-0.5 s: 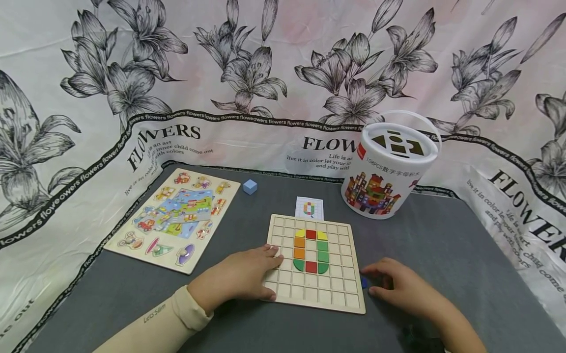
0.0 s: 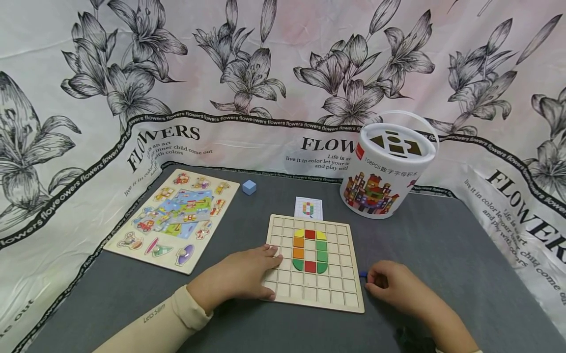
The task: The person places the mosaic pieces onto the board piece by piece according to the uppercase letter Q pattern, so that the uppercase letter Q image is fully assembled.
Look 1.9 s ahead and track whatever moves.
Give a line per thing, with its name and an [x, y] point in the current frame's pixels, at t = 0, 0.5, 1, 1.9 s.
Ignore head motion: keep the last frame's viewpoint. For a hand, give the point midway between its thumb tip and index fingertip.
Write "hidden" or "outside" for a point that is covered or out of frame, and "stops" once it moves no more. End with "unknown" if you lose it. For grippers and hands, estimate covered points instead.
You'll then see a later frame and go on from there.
blue mosaic piece: [363, 275] [362, 274] [338, 275] [321, 280]
right hand: [369, 284] [363, 275] [343, 276] [328, 282]

